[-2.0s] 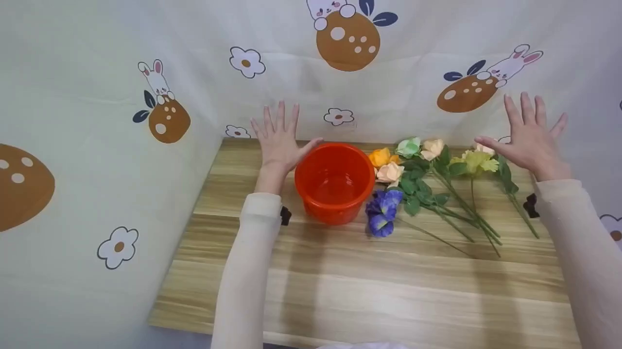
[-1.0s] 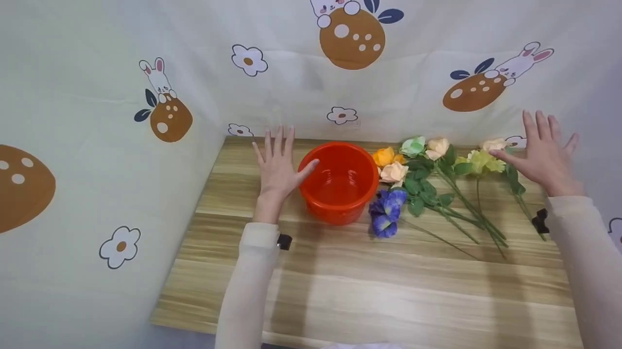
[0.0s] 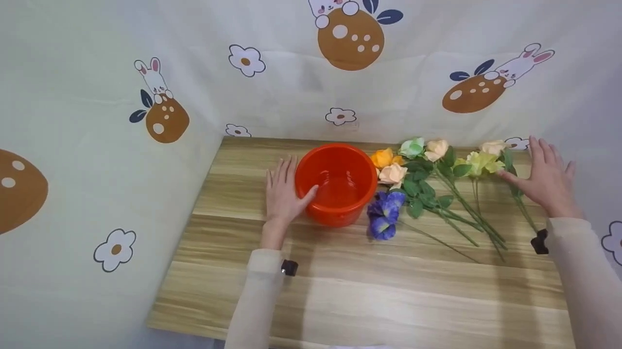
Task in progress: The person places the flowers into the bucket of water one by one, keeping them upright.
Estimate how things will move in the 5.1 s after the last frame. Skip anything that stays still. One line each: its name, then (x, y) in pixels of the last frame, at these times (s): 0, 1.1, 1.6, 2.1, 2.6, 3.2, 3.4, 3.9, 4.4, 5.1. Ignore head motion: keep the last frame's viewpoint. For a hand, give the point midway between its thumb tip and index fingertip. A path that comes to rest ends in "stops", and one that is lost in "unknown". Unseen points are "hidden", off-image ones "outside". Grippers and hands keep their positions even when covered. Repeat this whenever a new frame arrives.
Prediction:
cream rose with leafy stem: (511, 174) (511, 174) (511, 174) (511, 174) (511, 171) (512, 169) (512, 168) (514, 165) (514, 162) (506, 160)
right hand: (512, 156) (518, 177) (521, 189) (519, 201) (518, 210) (519, 209) (520, 210) (526, 209) (529, 208) (524, 206)

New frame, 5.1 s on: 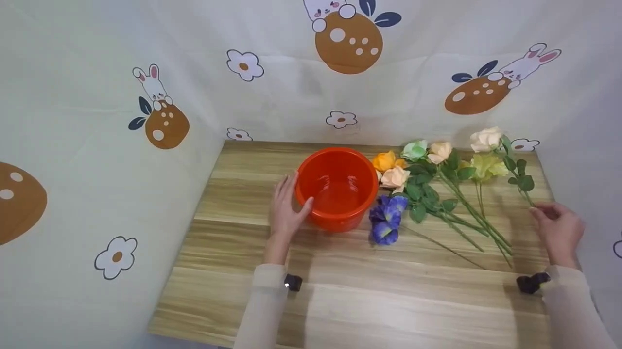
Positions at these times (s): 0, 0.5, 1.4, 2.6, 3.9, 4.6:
cream rose with leafy stem: (511, 164) (502, 162) (477, 149) (443, 130) (377, 119) (328, 115)
right hand: (531, 210) (524, 206) (497, 193) (462, 173) (401, 158) (355, 152)

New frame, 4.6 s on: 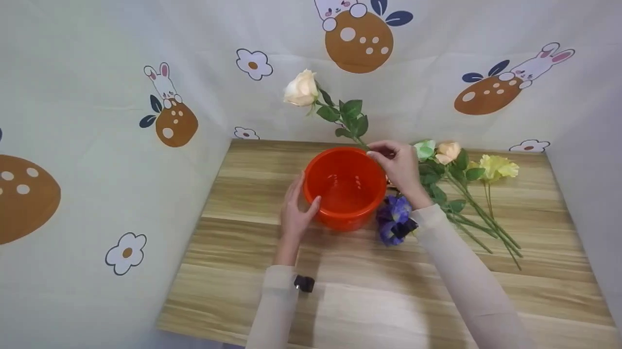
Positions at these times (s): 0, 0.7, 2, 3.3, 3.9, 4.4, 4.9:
cream rose with leafy stem: (337, 114) (316, 137) (311, 163) (315, 171) stops
left hand: (308, 187) (308, 186) (307, 191) (320, 200) stops
right hand: (364, 152) (340, 173) (339, 195) (354, 165) (393, 175) (411, 199) (415, 214)

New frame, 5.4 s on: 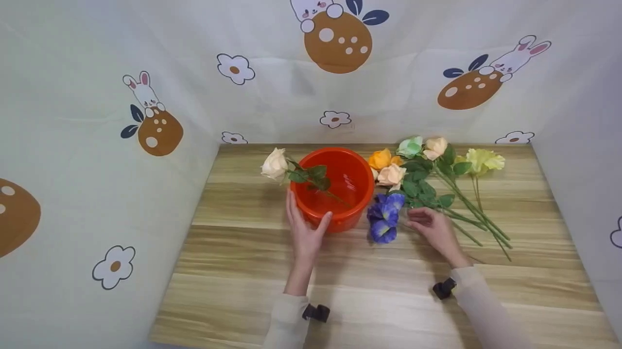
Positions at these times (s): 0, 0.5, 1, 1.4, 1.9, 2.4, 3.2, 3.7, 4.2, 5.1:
blue iris with thin stem: (390, 218) (390, 218) (390, 218) (392, 218) (392, 213) (392, 204) (397, 180) (398, 162) (391, 139) (364, 104)
right hand: (404, 221) (403, 225) (401, 227) (401, 229) (402, 225) (405, 217) (408, 195) (408, 174) (400, 154) (373, 121)

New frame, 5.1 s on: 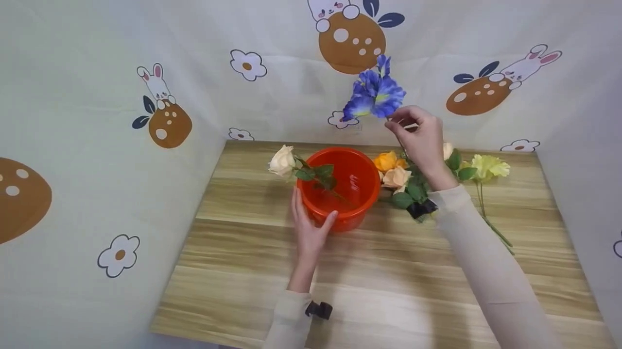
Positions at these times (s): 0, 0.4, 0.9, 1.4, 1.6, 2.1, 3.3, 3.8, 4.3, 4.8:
blue iris with thin stem: (380, 103) (358, 92) (334, 96) (320, 116) (317, 124) (316, 140) (317, 145) stops
right hand: (384, 122) (362, 114) (337, 116) (325, 133) (324, 140) (322, 155) (351, 154) (387, 150) (433, 154) (458, 170)

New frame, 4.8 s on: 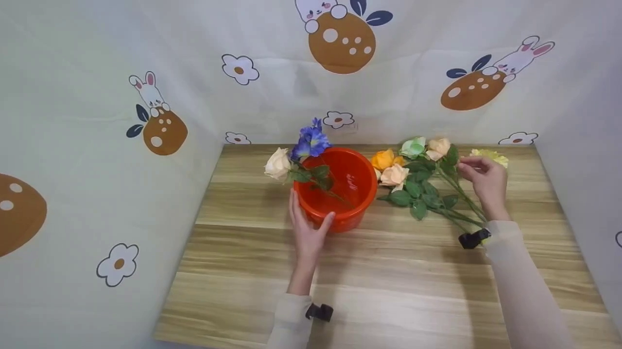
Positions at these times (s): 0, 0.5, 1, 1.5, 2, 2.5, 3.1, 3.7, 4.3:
peach rose with leafy stem: (414, 192) (414, 192) (414, 192) (414, 192) (414, 192) (414, 192) (412, 189) (410, 182) (406, 167)
right hand: (455, 165) (456, 187) (453, 206) (449, 215) (446, 221) (447, 221) (448, 218) (446, 210) (443, 194)

